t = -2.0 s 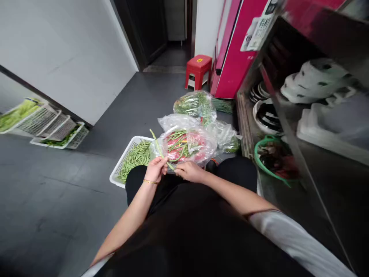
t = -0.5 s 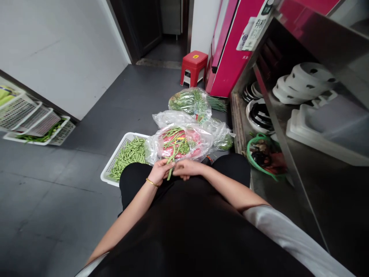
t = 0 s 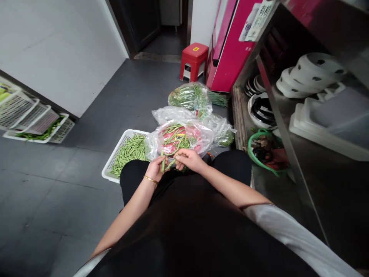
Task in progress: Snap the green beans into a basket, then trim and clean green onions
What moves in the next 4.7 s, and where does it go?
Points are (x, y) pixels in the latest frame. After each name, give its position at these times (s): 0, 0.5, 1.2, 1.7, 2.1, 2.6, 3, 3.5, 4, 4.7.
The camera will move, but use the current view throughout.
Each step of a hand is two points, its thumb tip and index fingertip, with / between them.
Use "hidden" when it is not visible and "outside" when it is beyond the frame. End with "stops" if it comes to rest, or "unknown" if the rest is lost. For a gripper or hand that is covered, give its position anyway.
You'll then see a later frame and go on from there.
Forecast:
bunch of green bean pieces: (168, 164) (172, 171) (160, 158) (161, 156) (153, 162) (153, 157) (159, 162) (150, 159) (154, 165) (162, 165)
green bean: hidden hidden hidden hidden hidden hidden (173, 141) (174, 158) (177, 148) (168, 163)
left hand: (169, 156)/(168, 160) (179, 168)/(178, 167) (164, 152)/(163, 151) (167, 156)/(166, 155) (154, 154)/(159, 155) (161, 155)/(164, 155) (165, 153)/(165, 155) (162, 153)/(160, 155) (164, 158)/(167, 153) (167, 153)/(170, 156)
right hand: (173, 160)/(174, 162) (181, 168)/(185, 171) (171, 168)/(173, 173) (170, 171)/(171, 173) (193, 168)/(193, 169) (174, 141)/(175, 141) (183, 140)/(181, 137) (178, 144)/(178, 147) (174, 145)/(173, 145) (167, 175)/(171, 178)

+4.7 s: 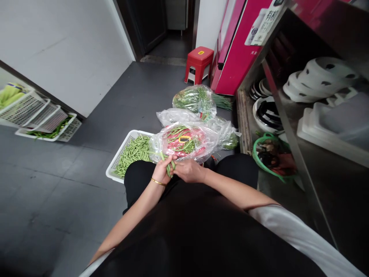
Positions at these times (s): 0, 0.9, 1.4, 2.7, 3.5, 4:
bunch of green bean pieces: (167, 167) (169, 162) (176, 166) (173, 165) (173, 170) (172, 163)
green bean: (172, 165) (176, 164) (181, 164) hidden hidden hidden
green bean: hidden hidden hidden (175, 149) (188, 144) (179, 154)
left hand: (173, 155)/(175, 158) (179, 162)/(174, 164) (185, 169)/(181, 171) (181, 158)/(180, 157) (181, 163)/(182, 166) (180, 160)/(178, 160)
right hand: (172, 177)/(175, 180) (176, 175)/(179, 177) (181, 155)/(183, 163) (191, 169)/(194, 173) (180, 155)/(181, 158) (174, 167)/(177, 172)

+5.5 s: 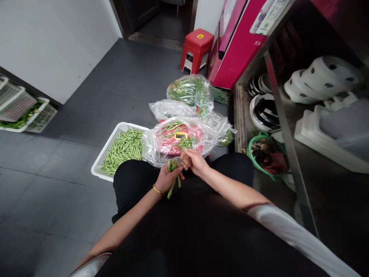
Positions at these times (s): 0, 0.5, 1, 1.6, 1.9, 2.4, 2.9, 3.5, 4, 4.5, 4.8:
bunch of green bean pieces: (173, 174) (167, 173) (172, 167) (167, 170) (170, 164) (165, 164) (171, 171) (172, 171) (171, 172) (178, 172) (161, 157)
green bean: hidden hidden (193, 152) (183, 153) (177, 154) (162, 143) (187, 151) (182, 164) (179, 165) hidden hidden
left hand: (182, 168)/(178, 168) (175, 183)/(176, 170) (181, 161)/(179, 164) (176, 166)/(175, 162) (179, 157)/(174, 161) (175, 156)/(171, 157) (181, 165)/(181, 167) (181, 167)/(182, 165) (178, 163)/(179, 165) (183, 182)/(181, 175) (171, 162)/(167, 159)

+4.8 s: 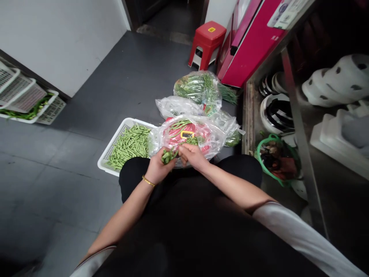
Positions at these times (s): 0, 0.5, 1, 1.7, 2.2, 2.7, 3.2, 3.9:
bunch of green bean pieces: (168, 156) (120, 139) hidden hidden hidden hidden hidden hidden
bunch of green bean pieces: hidden hidden hidden (183, 157) (187, 171) (181, 171) (179, 156) (181, 162)
left hand: (178, 162)/(175, 158) (130, 139)/(126, 137) unknown
right hand: (180, 145)/(182, 153) (174, 138)/(173, 136) (190, 140)/(191, 139) (194, 166)/(196, 171) (198, 152)/(193, 152) (183, 170)/(185, 170) (177, 147)/(185, 153) (186, 172)/(179, 167)

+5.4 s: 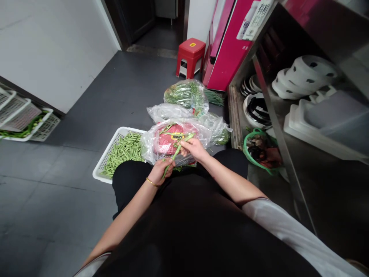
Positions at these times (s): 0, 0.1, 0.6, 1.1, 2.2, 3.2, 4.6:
bunch of green bean pieces: (166, 169) (164, 162) (169, 163) (165, 166) (158, 160) (162, 163) (168, 170)
green bean: (179, 148) (180, 157) (178, 153) hidden hidden hidden hidden
green bean: hidden hidden hidden hidden hidden (169, 156) (180, 156)
left hand: (174, 159)/(174, 165) (172, 157)/(170, 162) (175, 157)/(173, 162) (170, 153)/(169, 160) (160, 156)/(165, 154) (171, 156)/(167, 155) (178, 165)/(176, 165)
right hand: (178, 146)/(177, 151) (173, 157)/(173, 159) (174, 159)/(176, 159) (172, 162)/(173, 162) (167, 133)/(169, 132) (179, 172)/(179, 172) (176, 159)/(178, 161)

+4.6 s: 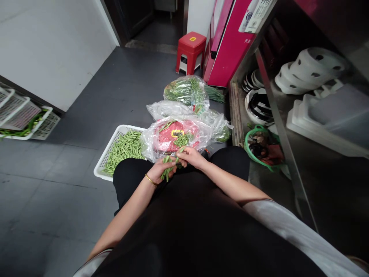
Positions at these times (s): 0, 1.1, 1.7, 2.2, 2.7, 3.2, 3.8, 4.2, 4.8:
bunch of green bean pieces: (167, 168) (169, 163) (160, 156) (164, 158) (163, 165) (165, 168) (164, 168) (172, 171) (160, 162)
green bean: (179, 154) (175, 165) hidden hidden hidden hidden hidden hidden hidden
green bean: hidden hidden hidden (171, 151) (172, 146) (176, 150) (174, 160) hidden hidden
left hand: (177, 163)/(176, 162) (177, 168)/(175, 166) (167, 154)/(169, 152) (172, 153)/(170, 153) (172, 163)/(170, 158) (173, 162)/(171, 163) (175, 166)/(169, 164) (179, 172)/(178, 167) (167, 159)/(168, 155)
right hand: (176, 156)/(177, 158) (179, 167)/(184, 168) (165, 126)/(168, 129) (176, 164)/(178, 167) (177, 163)/(177, 163) (174, 153)/(174, 153) (174, 166)/(174, 163) (175, 152)/(176, 163) (177, 133)/(180, 133)

